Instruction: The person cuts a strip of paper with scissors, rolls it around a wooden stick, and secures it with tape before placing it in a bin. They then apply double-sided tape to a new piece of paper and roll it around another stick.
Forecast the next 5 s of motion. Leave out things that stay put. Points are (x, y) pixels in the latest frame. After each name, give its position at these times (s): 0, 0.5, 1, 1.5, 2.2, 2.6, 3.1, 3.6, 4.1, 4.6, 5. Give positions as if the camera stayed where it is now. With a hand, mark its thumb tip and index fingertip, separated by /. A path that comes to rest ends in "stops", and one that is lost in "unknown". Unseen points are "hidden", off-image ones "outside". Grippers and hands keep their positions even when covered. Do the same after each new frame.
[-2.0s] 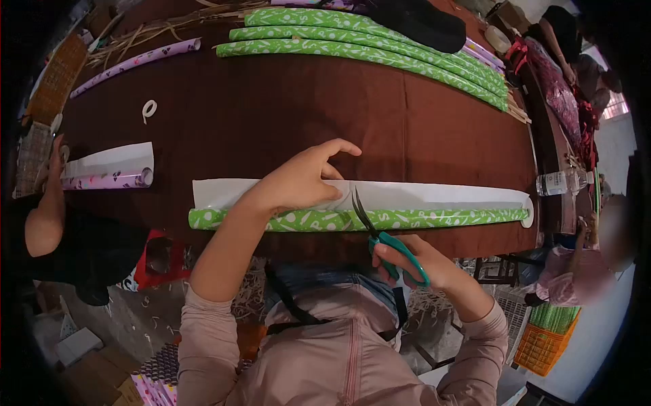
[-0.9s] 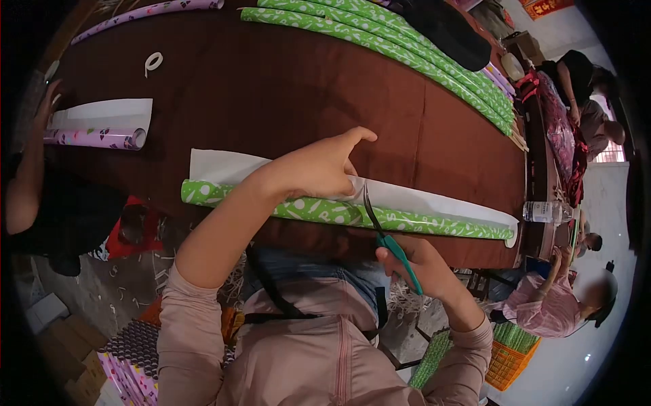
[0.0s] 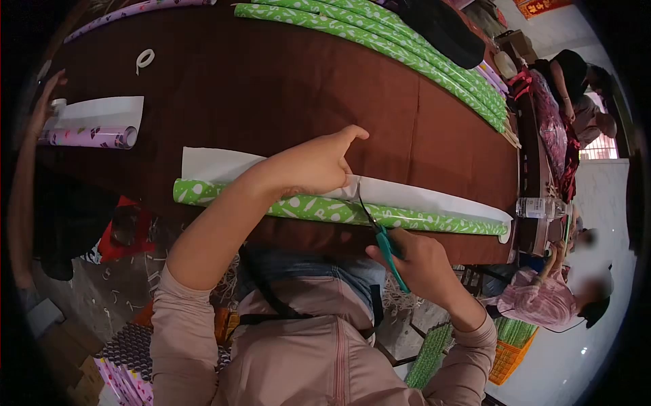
teal-handled scissors: (380, 234) (380, 233) (380, 231) (427, 213) (418, 199) (416, 198) (436, 207) (410, 249) (408, 235) stops
partly rolled green wrapping paper: (344, 206) (344, 206) (347, 206) (372, 205) (438, 217) (425, 216) (386, 210) (383, 210) (371, 208) stops
left hand: (349, 181)/(360, 138) (348, 182)/(359, 139) (350, 182)/(362, 138) (350, 179)/(368, 140) (360, 151)/(372, 149) (372, 181)/(381, 141) (370, 188)/(396, 155) (383, 177)/(397, 150) (383, 171)/(395, 144) stops
right hand: (373, 252)/(392, 248) (369, 248)/(394, 249) (369, 242)/(389, 249) (425, 240)/(415, 234) (409, 217)/(435, 209) (410, 220)/(435, 206) (421, 218)/(443, 211) (428, 269)/(395, 271) (411, 238)/(404, 266) stops

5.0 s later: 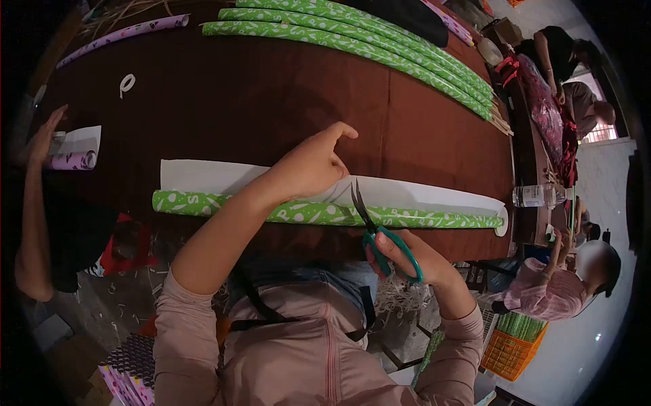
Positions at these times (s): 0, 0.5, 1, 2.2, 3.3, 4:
teal-handled scissors: (373, 232) (376, 229) (374, 232) (387, 226) (460, 212) (433, 237)
partly rolled green wrapping paper: (334, 208) (333, 207) (333, 208) (331, 209) (377, 212) (372, 211)
left hand: (344, 170)/(355, 139) (343, 171)/(353, 140) (343, 169)/(352, 137) (343, 171)/(351, 139) (396, 196)/(416, 160) (399, 198)/(415, 152)
right hand: (373, 233)/(375, 262) (372, 233)/(380, 261) (375, 232)/(380, 263) (385, 231)/(390, 258) (472, 200)/(441, 221) (427, 240)/(420, 253)

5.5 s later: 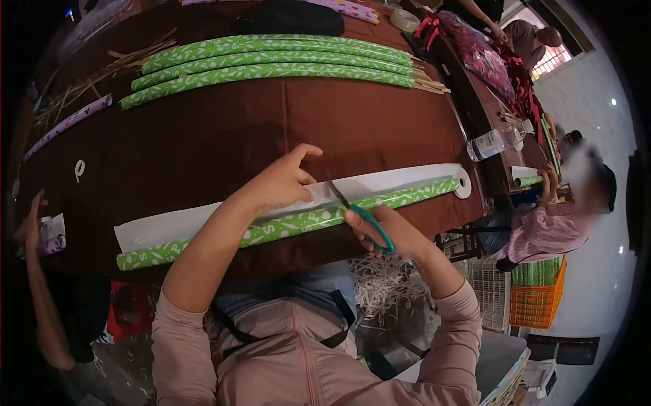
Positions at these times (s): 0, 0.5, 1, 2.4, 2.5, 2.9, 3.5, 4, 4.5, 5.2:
teal-handled scissors: (356, 212) (401, 183) (400, 187) (384, 215) (381, 214) (386, 202) (400, 182) (397, 180) (429, 149) (431, 133)
partly rolled green wrapping paper: (303, 215) (314, 211) (324, 214) (315, 215) (315, 214) (314, 213) (337, 204) (327, 210) (344, 211) (323, 216)
left hand: (310, 201)/(320, 157) (313, 176)/(325, 160) (349, 194)/(356, 152) (347, 192)/(346, 145) (346, 191)/(347, 144) (344, 192)/(347, 146) (315, 123)/(316, 102) (229, 252)/(234, 224) (227, 259)/(227, 229) (228, 258)/(230, 230)
right hand: (344, 211)/(368, 240) (381, 198)/(410, 200) (379, 200)/(406, 200) (383, 217)/(391, 240) (383, 216)/(391, 239) (382, 200)/(391, 228) (380, 193)/(399, 191) (379, 192)/(400, 190) (428, 170)/(423, 150) (434, 160)/(429, 145)

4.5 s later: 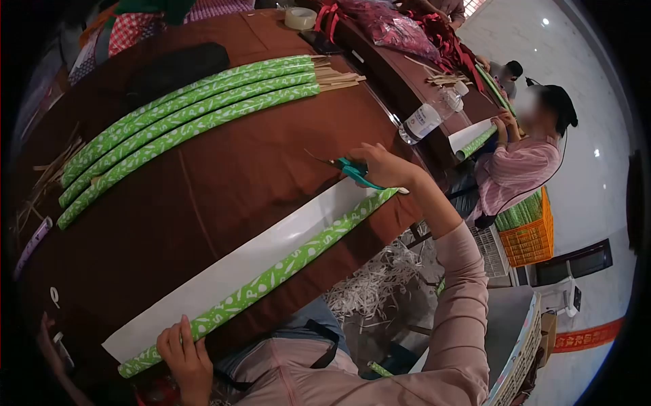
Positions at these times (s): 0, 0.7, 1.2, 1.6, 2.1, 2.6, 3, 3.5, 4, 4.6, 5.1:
teal-handled scissors: (346, 167) (342, 151) (52, 287) (35, 293) stops
partly rolled green wrapping paper: (283, 260) (263, 275) (191, 317) (203, 316) (245, 289) (217, 293) (202, 301) (198, 300) (209, 297) stops
bunch of three green paper rolls: (183, 120) (183, 120) (183, 120) (183, 120) (183, 120) (183, 120) (169, 132) (168, 139) (173, 126) (176, 135) (175, 134)
left hand: (197, 343)/(183, 320) (197, 342)/(185, 320) (199, 342)/(186, 319) (197, 340)/(185, 320) (197, 344)/(184, 322) (152, 349)/(140, 330) stops
right hand: (357, 183)/(346, 163) (358, 173)/(349, 157) (72, 278)/(61, 255) (87, 315)/(81, 302) (288, 285)/(269, 270) (285, 284)/(266, 265) (210, 138)/(202, 112) (215, 121)/(205, 100) (222, 97)/(203, 80) (226, 110)/(205, 86) (222, 112)/(193, 91)

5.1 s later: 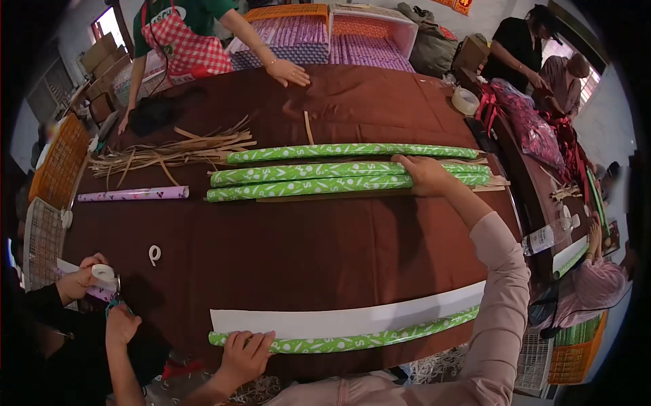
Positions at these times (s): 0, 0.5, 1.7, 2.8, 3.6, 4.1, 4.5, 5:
partly rolled green wrapping paper: (356, 333) (363, 333) (365, 335) (370, 327) (384, 325) (377, 324) stops
bunch of three green paper rolls: (351, 178) (354, 180) (349, 238) (357, 226) (360, 225) (363, 220) (362, 217) (361, 214)
left hand: (270, 351)/(272, 335) (272, 352)/(271, 334) (269, 350)/(270, 335) (263, 349)/(270, 331) stops
right hand: (411, 187)/(394, 157) (413, 186)/(396, 158) (430, 257)/(429, 218) (416, 273)/(410, 236) (419, 272)/(413, 236) (478, 291)/(480, 275) (480, 288)/(480, 275) (482, 285)/(480, 273)

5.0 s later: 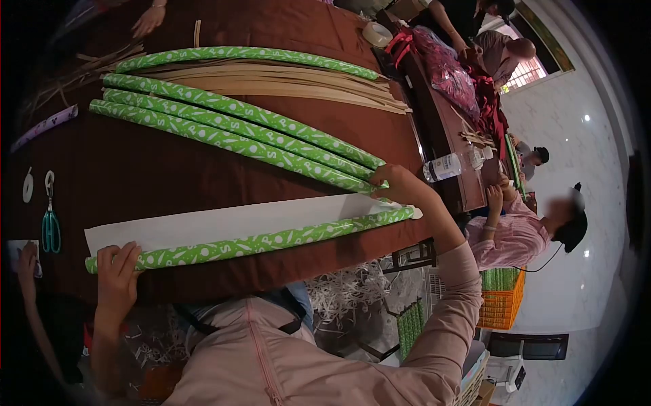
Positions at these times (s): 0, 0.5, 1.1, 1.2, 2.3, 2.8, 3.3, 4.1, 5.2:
partly rolled green wrapping paper: (254, 234) (261, 235) (264, 234) (265, 233) (265, 233) (268, 234) (264, 232) (292, 235) (292, 235)
bunch of three green paper rolls: (243, 125) (247, 128) (247, 130) (247, 129) (246, 128) (249, 130) (251, 131) (271, 138) (261, 133)
left hand: (133, 272)/(135, 249) (130, 273)/(136, 251) (131, 272)/(136, 251) (131, 273)/(136, 251) (131, 273)/(136, 251) (129, 272)/(137, 251) (123, 272)/(130, 251) (241, 235)/(247, 208) (344, 186)/(351, 176)
right hand: (375, 197)/(372, 184) (376, 195)/(372, 184) (375, 195)/(371, 182) (375, 194)/(372, 182) (379, 189)/(373, 179) (378, 187)/(373, 177) (373, 188)/(370, 177) (370, 192)/(370, 180) (388, 197)/(393, 194)

